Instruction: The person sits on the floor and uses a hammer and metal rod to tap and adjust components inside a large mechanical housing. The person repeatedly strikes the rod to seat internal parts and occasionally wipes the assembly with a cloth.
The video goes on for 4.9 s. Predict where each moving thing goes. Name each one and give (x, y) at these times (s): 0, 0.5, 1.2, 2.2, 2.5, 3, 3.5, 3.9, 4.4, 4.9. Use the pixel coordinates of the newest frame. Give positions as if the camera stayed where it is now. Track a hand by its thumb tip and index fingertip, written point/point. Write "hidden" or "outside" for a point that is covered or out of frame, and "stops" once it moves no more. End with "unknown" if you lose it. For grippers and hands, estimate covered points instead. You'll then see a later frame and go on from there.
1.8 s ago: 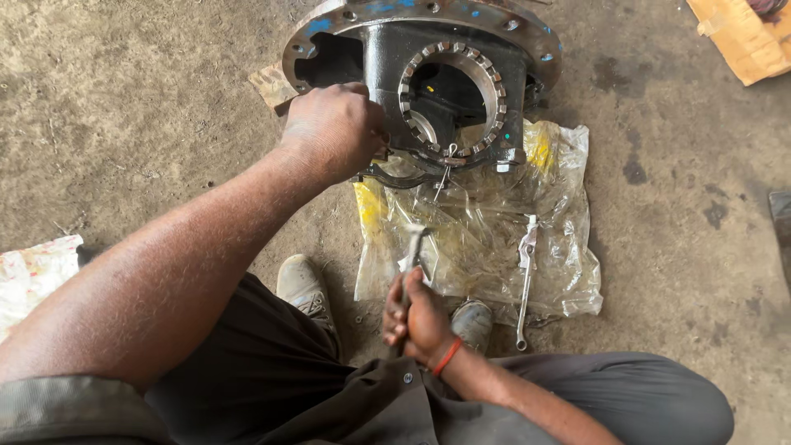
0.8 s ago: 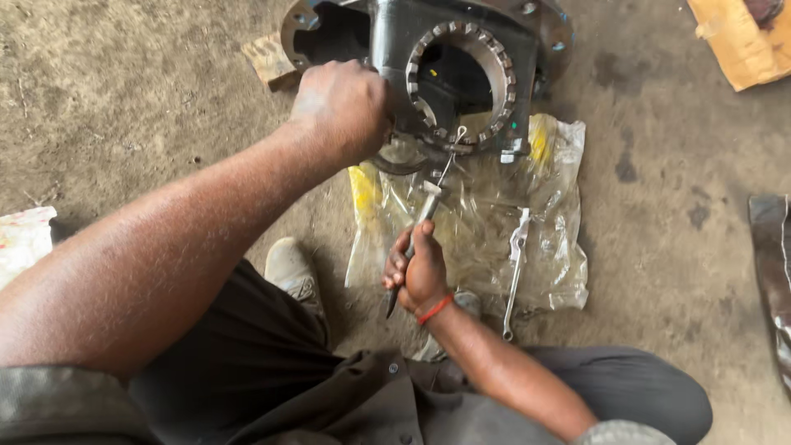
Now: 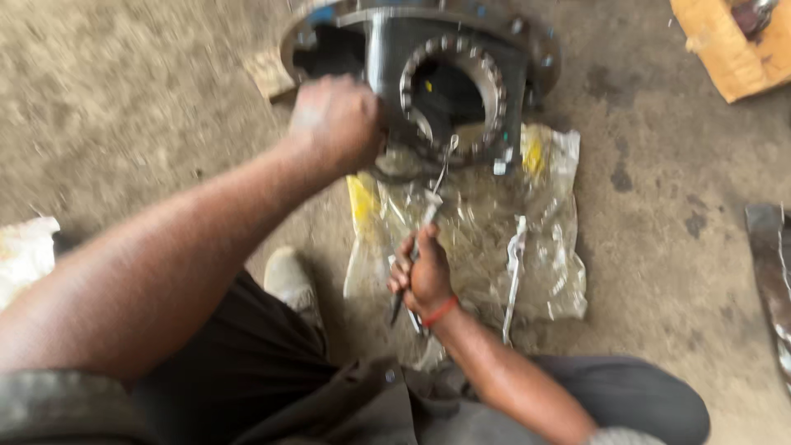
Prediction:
metal rod with flared head: (414, 257) (406, 258) (402, 257) (418, 260) (492, 237) (501, 241) (545, 227) (558, 225) (527, 226) (449, 252)
large dark differential housing: (421, 70) (422, 72) (419, 67) (421, 69) (428, 68) (438, 67) stops
left hand: (374, 129)/(376, 130) (374, 134)/(379, 133) (377, 136)/(369, 131) (378, 137)/(382, 131) (376, 136)/(379, 131) (375, 145)/(371, 129) (376, 139)/(375, 126) stops
right hand: (436, 231)/(411, 259) (423, 239)/(400, 264) (416, 233)/(392, 260) (439, 217)/(421, 240) (485, 236)/(471, 234) (496, 250)/(486, 241) (529, 233)/(519, 218) (531, 231)/(526, 223) (502, 239)/(504, 233) (469, 243)/(468, 247)

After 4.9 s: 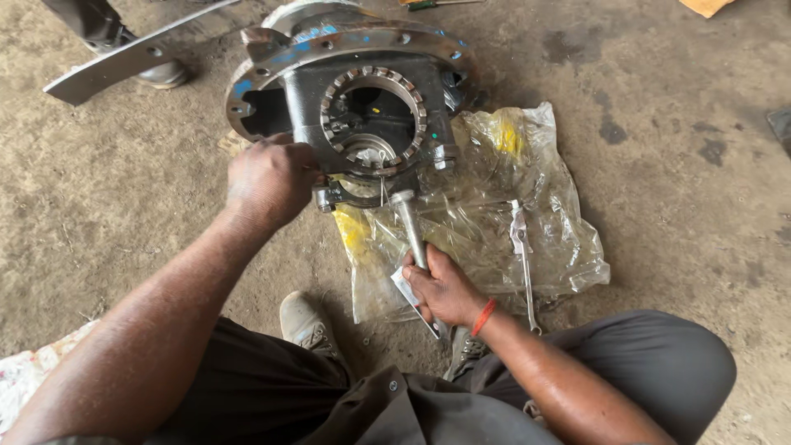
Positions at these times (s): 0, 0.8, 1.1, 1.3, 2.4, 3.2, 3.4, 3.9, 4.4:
metal rod with flared head: (419, 256) (430, 252) (418, 253) (429, 249) (409, 247) (426, 254) (441, 249) (427, 251) (427, 251)
large dark differential housing: (355, 96) (351, 99) (349, 97) (349, 97) (346, 100) (346, 98) (344, 96) (335, 88) (335, 77)
left hand: (319, 172)/(321, 166) (321, 175)/(321, 167) (320, 173)/(321, 163) (323, 174)/(322, 164) (323, 175)/(324, 163) (323, 173)/(328, 162) (326, 177)/(322, 165) (344, 137)/(337, 127) (417, 122)/(414, 103)
right hand: (436, 243)/(438, 246) (422, 255)/(422, 249) (402, 258)/(407, 258) (402, 257)/(409, 256) (385, 265)/(393, 269) (406, 258)/(412, 258) (418, 252)/(425, 255) (448, 186)/(448, 197) outside

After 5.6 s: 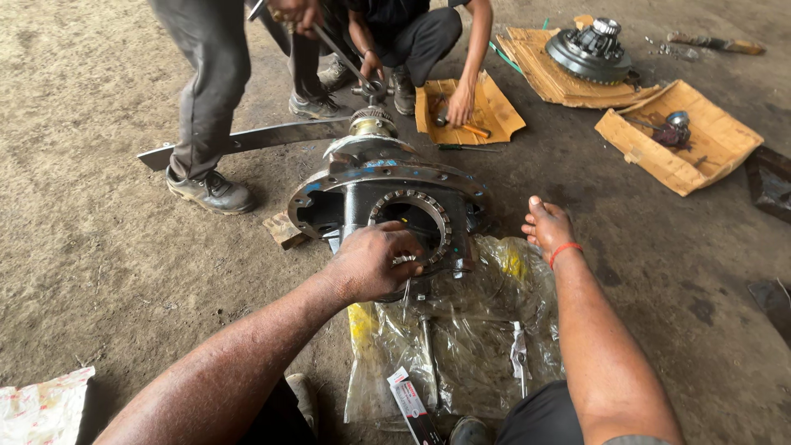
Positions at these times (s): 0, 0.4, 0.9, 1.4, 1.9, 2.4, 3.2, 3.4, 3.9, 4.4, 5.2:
hammer with orange handle: (455, 122) (455, 122) (455, 122) (455, 122) (455, 122) (455, 122) (455, 122) (455, 122) (490, 146) (492, 249) (483, 287)
large dark differential housing: (389, 208) (392, 205) (395, 196) (402, 197) (410, 195) (406, 194) (406, 197) (405, 196) (402, 196) (397, 197) (387, 211)
left hand: (419, 270)/(415, 255) (417, 245)/(399, 244) (418, 261)/(400, 259) (420, 264)/(398, 258) (424, 276)/(397, 265) (426, 278)/(397, 265) (428, 277)/(399, 265) (429, 278)/(399, 266) (432, 281)/(400, 264) (432, 284)/(401, 268) (433, 254)/(411, 254)
right hand: (530, 191)/(528, 200) (516, 206)/(527, 210) (525, 186)/(560, 177) (517, 183)/(525, 181) (491, 179)/(503, 175) (492, 179)/(511, 170) (520, 187)/(531, 181) (506, 189)/(517, 182) (487, 167)/(502, 131) (492, 261)/(505, 248) (502, 313)/(511, 307)

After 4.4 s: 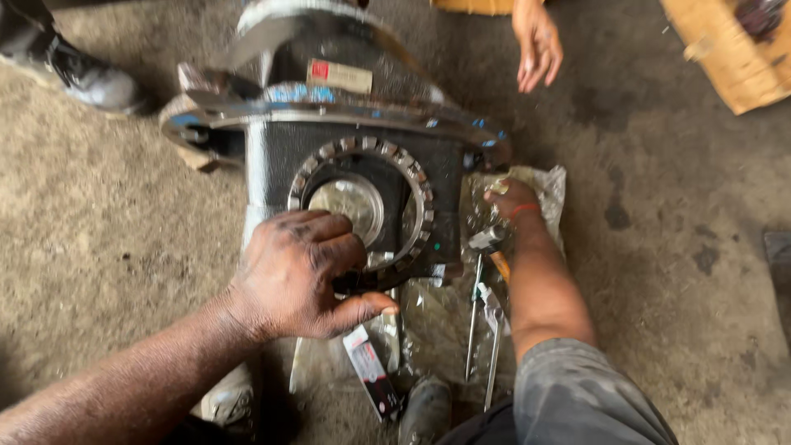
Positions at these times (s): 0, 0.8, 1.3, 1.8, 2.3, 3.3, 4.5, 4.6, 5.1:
hammer with orange handle: (496, 253) (471, 307) outside outside outside outside outside outside hidden
large dark differential housing: (339, 142) (318, 173) (328, 177) stops
left hand: (389, 311)/(344, 269) (394, 262)/(362, 243) (390, 237)/(380, 225) (394, 246)/(374, 225) (393, 254)/(365, 236) (386, 254)/(360, 242) stops
right hand: (485, 192)/(504, 175) (487, 265)/(499, 256) (431, 352)/(435, 346) (367, 340)/(369, 337) (378, 347)/(378, 344) (379, 356)/(373, 349) (384, 354)/(382, 344) (380, 365)/(379, 355) (393, 376)/(393, 362)

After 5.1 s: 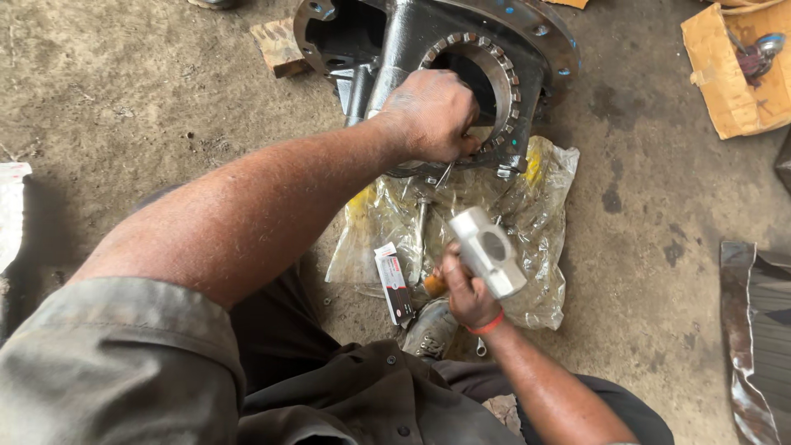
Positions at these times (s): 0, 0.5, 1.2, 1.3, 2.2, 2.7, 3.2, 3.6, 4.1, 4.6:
hammer with orange handle: (470, 261) (471, 236) (424, 241) (410, 269) (461, 289) (459, 292) (450, 304) (449, 307) (615, 328) (730, 301)
large dark differential housing: (438, 67) (437, 66) (436, 64) (436, 64) (475, 62) (485, 75) (466, 90) (457, 87) (448, 90) (441, 65)
left hand: (471, 146)/(449, 133) (471, 143)/(448, 130) (472, 143)/(451, 132) (472, 143)/(450, 134) (552, 112)/(566, 84) (541, 125)/(532, 109) (451, 141)/(439, 135) (432, 133)/(425, 126) (471, 129)/(463, 116) (510, 115)/(505, 102)
right hand: (444, 255)/(442, 247) (440, 244)/(450, 230) (405, 255)/(415, 246) (398, 276)/(407, 264) (445, 303)/(455, 289) (447, 310)/(452, 287) (436, 322)/(443, 301) (434, 323)/(442, 297) (572, 315)/(585, 311) (740, 247)/(759, 237)

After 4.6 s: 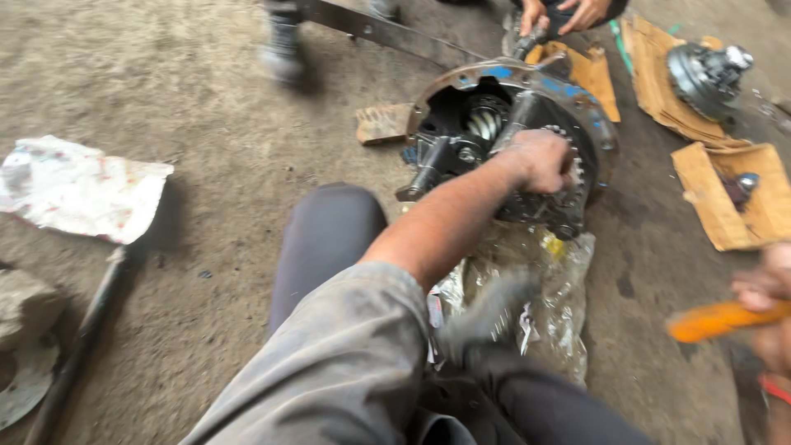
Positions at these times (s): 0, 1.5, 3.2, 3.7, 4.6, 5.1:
hammer with orange handle: (748, 315) (648, 299) (511, 293) (512, 281) (507, 302) (512, 311)
large dark differential housing: (513, 142) (530, 148) (506, 165) (514, 154) stops
left hand: (564, 180)/(558, 173) (570, 72)/(563, 64) (554, 175)/(539, 165) (556, 170)/(536, 167) (548, 168)/(524, 169) (550, 170)/(527, 171)
right hand: (749, 273)/(761, 266) (617, 284)/(621, 278) (494, 301)/(504, 284) (498, 294)/(510, 280) (501, 305)/(508, 294) (517, 306)/(521, 296)

